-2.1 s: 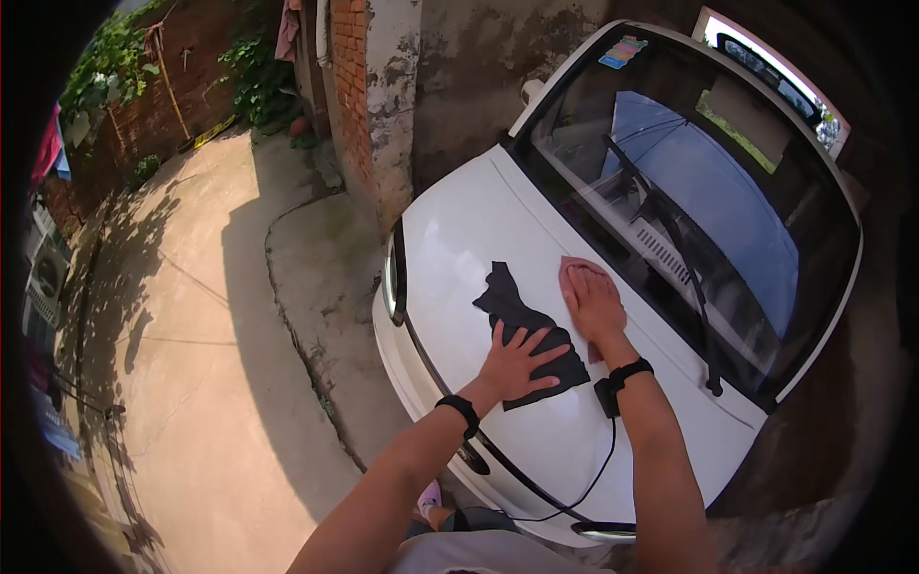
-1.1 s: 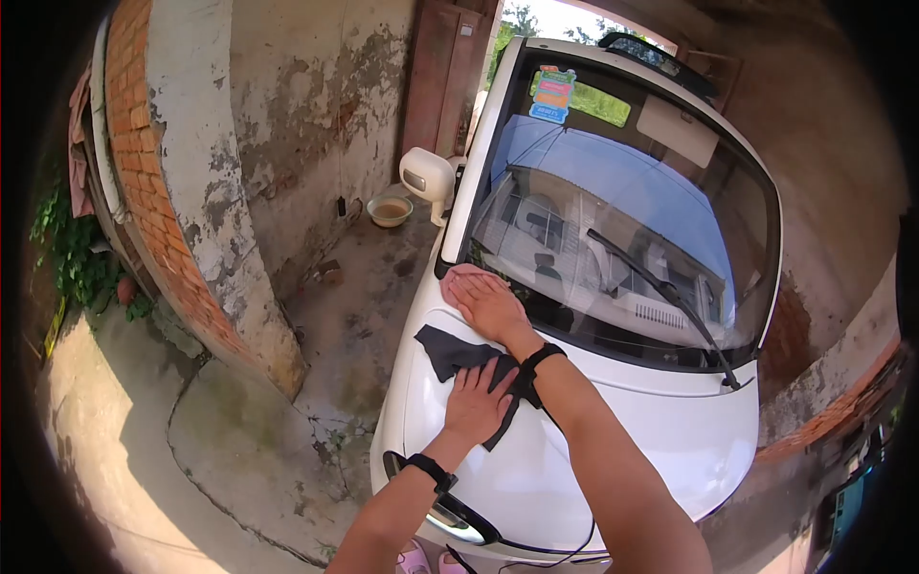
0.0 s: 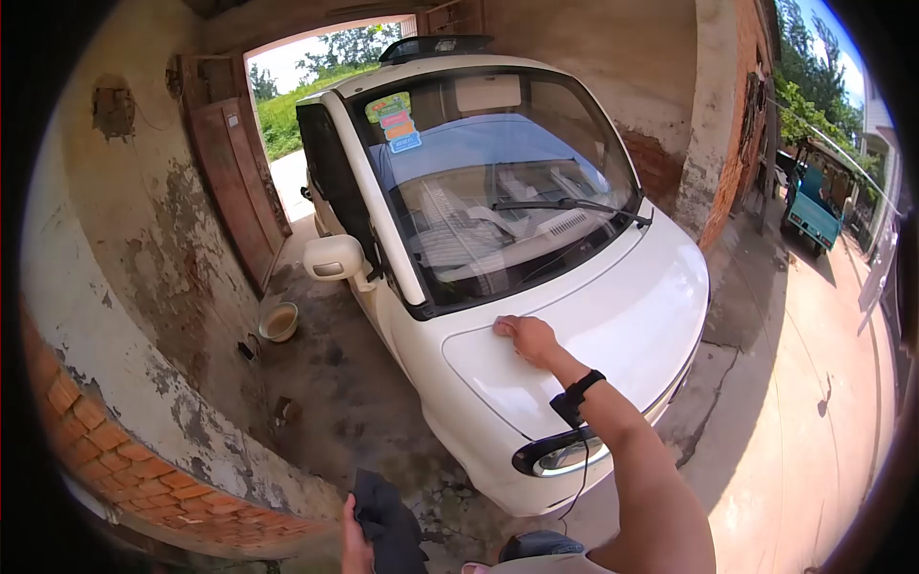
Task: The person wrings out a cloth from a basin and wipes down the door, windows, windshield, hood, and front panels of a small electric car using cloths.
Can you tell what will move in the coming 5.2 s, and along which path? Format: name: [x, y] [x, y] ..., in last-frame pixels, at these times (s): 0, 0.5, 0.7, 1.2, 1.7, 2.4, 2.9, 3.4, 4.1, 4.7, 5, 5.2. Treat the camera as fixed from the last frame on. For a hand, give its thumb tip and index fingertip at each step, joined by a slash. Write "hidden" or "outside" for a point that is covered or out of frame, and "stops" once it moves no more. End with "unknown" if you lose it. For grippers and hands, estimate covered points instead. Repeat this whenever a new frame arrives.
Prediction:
pink cloth: [504, 327] [409, 332] [400, 309] [385, 168] [557, 158] [524, 123] [393, 103] [498, 73] [351, 99] [366, 158] [416, 265] [438, 330]
dark grey cloth: [388, 524] [340, 384] [336, 316] [343, 169] [363, 160] [367, 160] [372, 140] [374, 145] [366, 165] [302, 205] [293, 204] [331, 194]
left hand: [354, 491]/[380, 489] [342, 328]/[341, 341] [365, 306]/[363, 311] [336, 143]/[341, 134] [370, 150]/[378, 138] [368, 154]/[374, 145] [366, 161]/[372, 155] [368, 165]/[375, 159] [374, 162]/[376, 156] [297, 231]/[298, 225] [283, 234]/[287, 228] [303, 227]/[305, 222]
right hand: [507, 323]/[500, 319] [417, 314]/[414, 292] [407, 293]/[409, 275] [392, 185]/[399, 165] [546, 150]/[556, 143] [512, 115]/[517, 108] [390, 110]/[387, 107] [479, 63]/[488, 62] [332, 98]/[334, 95] [359, 177]/[353, 163] [402, 280]/[400, 262] [430, 343]/[435, 329]

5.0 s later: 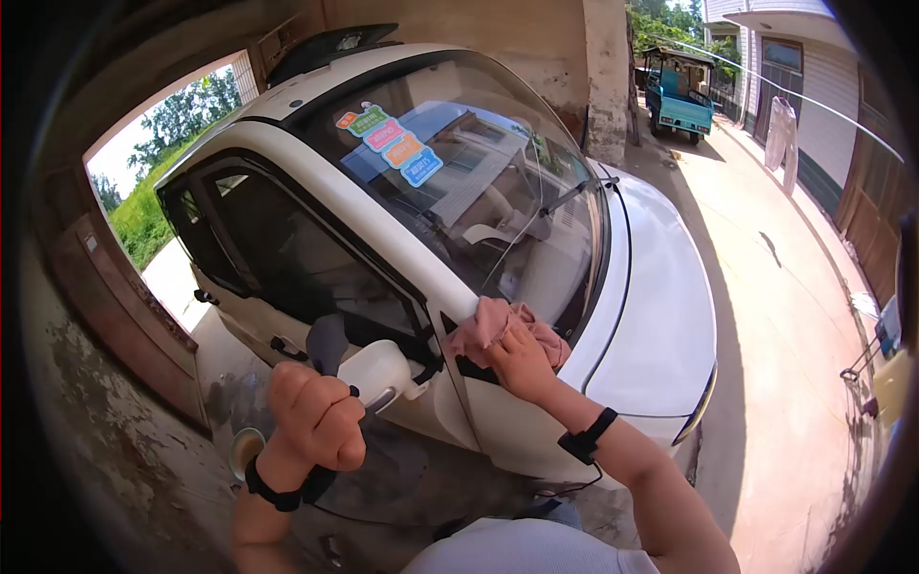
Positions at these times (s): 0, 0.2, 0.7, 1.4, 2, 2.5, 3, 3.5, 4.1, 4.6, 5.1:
pink cloth: [503, 333] [565, 387] [638, 421] [668, 357] [667, 357] [669, 354] [672, 351] [674, 351] [735, 448] [792, 377] [739, 219]
dark grey cloth: [327, 352] [374, 296] [448, 215] [527, 265] [587, 227] [556, 201] [541, 267] [507, 334] [606, 376] [654, 360] [647, 367]
left hand: [355, 422]/[353, 406] [379, 385]/[376, 373] [459, 190]/[430, 157] [561, 293]/[555, 249] [598, 219]/[590, 188] [566, 197]/[547, 161] [554, 279]/[537, 237] [508, 371]/[517, 327] [605, 343]/[594, 352] [668, 376]/[666, 361] [664, 390]/[660, 369]
right hand: [492, 359]/[480, 339] [566, 405]/[558, 388] [666, 399]/[649, 393] [652, 371]/[651, 354] [655, 371]/[654, 358] [656, 368]/[655, 354] [659, 362]/[659, 347] [659, 357]/[659, 344] [746, 414]/[730, 413] [797, 358]/[785, 353] [747, 195]/[732, 186]

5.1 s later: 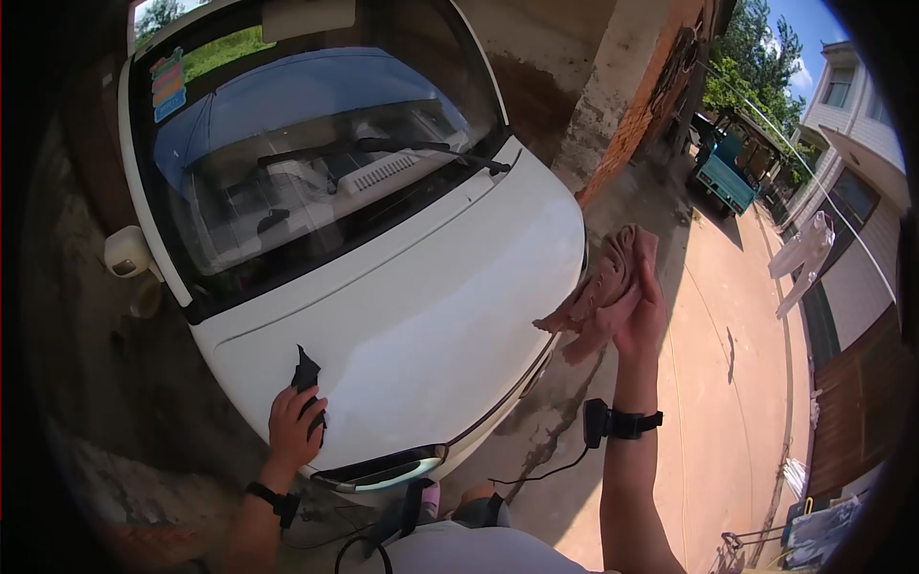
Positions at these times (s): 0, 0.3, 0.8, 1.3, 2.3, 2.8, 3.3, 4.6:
pink cloth: [603, 291] [501, 213] [470, 203] [218, 289] [277, 293] [252, 465] [406, 291] [462, 275]
dark grey cloth: [307, 385] [298, 392] [294, 407] [302, 401] [305, 433] [289, 507] [378, 301] [399, 401]
left hand: [317, 424]/[321, 400] [315, 430]/[315, 405] [316, 440]/[312, 417] [316, 432]/[310, 409] [305, 437]/[293, 426] [252, 494]/[229, 481] [377, 280]/[347, 264] [394, 383]/[367, 356]
right hand: [642, 262]/[625, 235] [509, 165]/[500, 162] [453, 173]/[462, 158] [230, 316]/[216, 295] [262, 324]/[249, 289] [293, 456]/[258, 438] [402, 304]/[393, 282] [472, 288]/[459, 267]

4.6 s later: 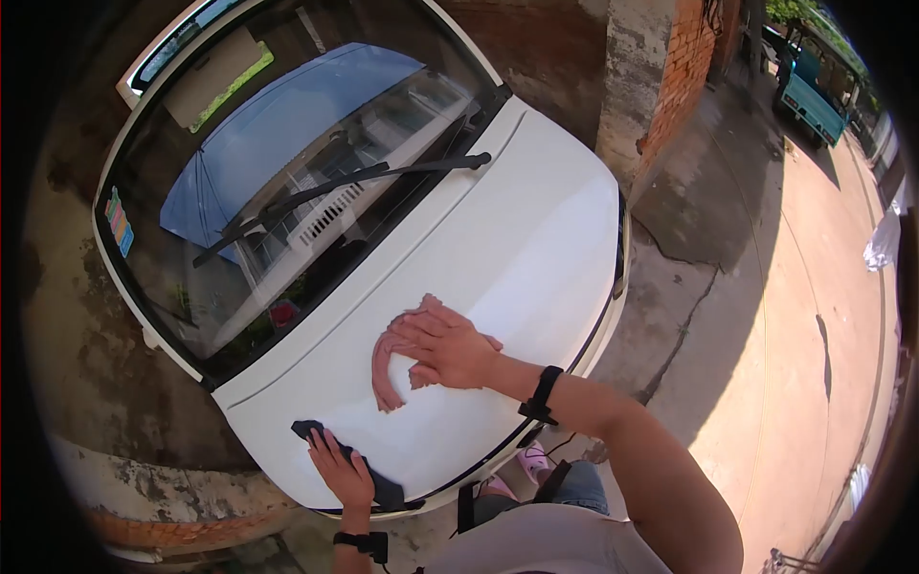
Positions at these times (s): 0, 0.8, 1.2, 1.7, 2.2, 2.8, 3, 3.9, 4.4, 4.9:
pink cloth: [409, 342] [549, 310] [607, 193] [624, 237] [604, 188] [549, 129] [459, 101] [529, 119] [602, 182] [581, 279]
dark grey cloth: [356, 468] [397, 462] [471, 361] [478, 359] [478, 354] [465, 344] [464, 345] [460, 347] [466, 346] [537, 293]
left hand: [353, 450]/[326, 427] [395, 448]/[368, 421] [465, 341]/[436, 316] [469, 332]/[436, 311] [468, 333]/[438, 309] [464, 337]/[436, 311] unknown
right hand: [422, 356]/[407, 330] [558, 325]/[552, 300] [614, 190]/[606, 188] [610, 250]/[614, 225] [598, 214]/[589, 191] [522, 92]/[517, 87] [489, 114]/[481, 91] [513, 100]/[508, 94] [587, 153]/[580, 159] [576, 291]/[557, 272]

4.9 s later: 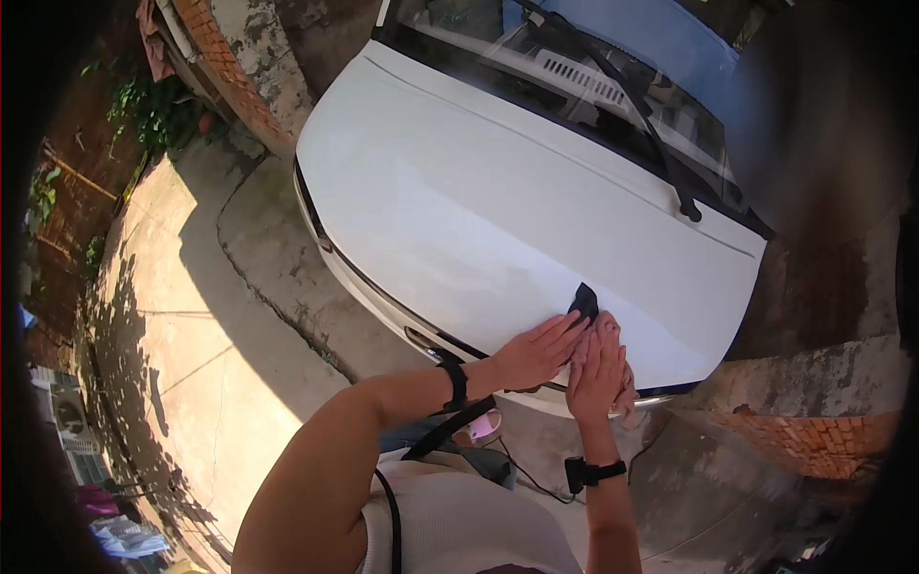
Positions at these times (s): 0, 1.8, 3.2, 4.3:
pink cloth: [603, 359] [518, 297] [513, 304] [510, 314]
dark grey cloth: [579, 313] [349, 286] [456, 357] [509, 387]
left hand: [556, 346]/[576, 312] [326, 288]/[327, 276] [455, 351]/[437, 346] [526, 391]/[511, 376]
right hand: [589, 357]/[606, 331] [512, 293]/[507, 257] [500, 303]/[504, 261] [491, 310]/[495, 265]

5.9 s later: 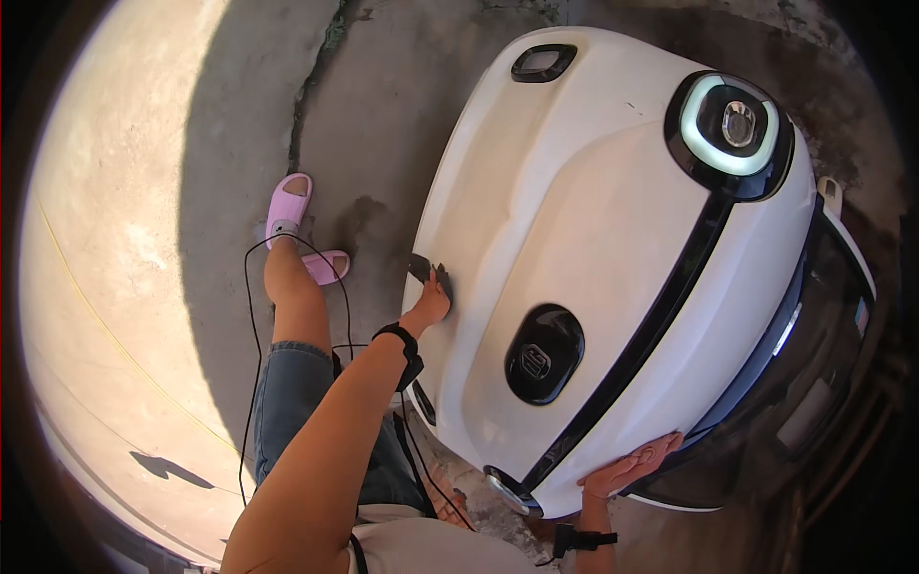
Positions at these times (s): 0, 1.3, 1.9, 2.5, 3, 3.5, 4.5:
pink cloth: [635, 462] [630, 474] [664, 378] [582, 237] [661, 130] [690, 78] [522, 103]
dark grey cloth: [434, 277] [216, 379] [205, 273] [236, 269] [211, 264] [214, 275] [213, 294]
left hand: [434, 293]/[434, 277] [196, 359]/[217, 357] [186, 256]/[211, 256] [212, 260]/[230, 255] [186, 260]/[213, 262] [193, 279]/[213, 277] [200, 309]/[204, 295]
right hand: [639, 450]/[673, 430] [634, 467]/[671, 459] [601, 379]/[587, 351] [541, 255]/[535, 228] [576, 140]/[571, 101] [633, 76]/[640, 46] [477, 126]/[483, 96]

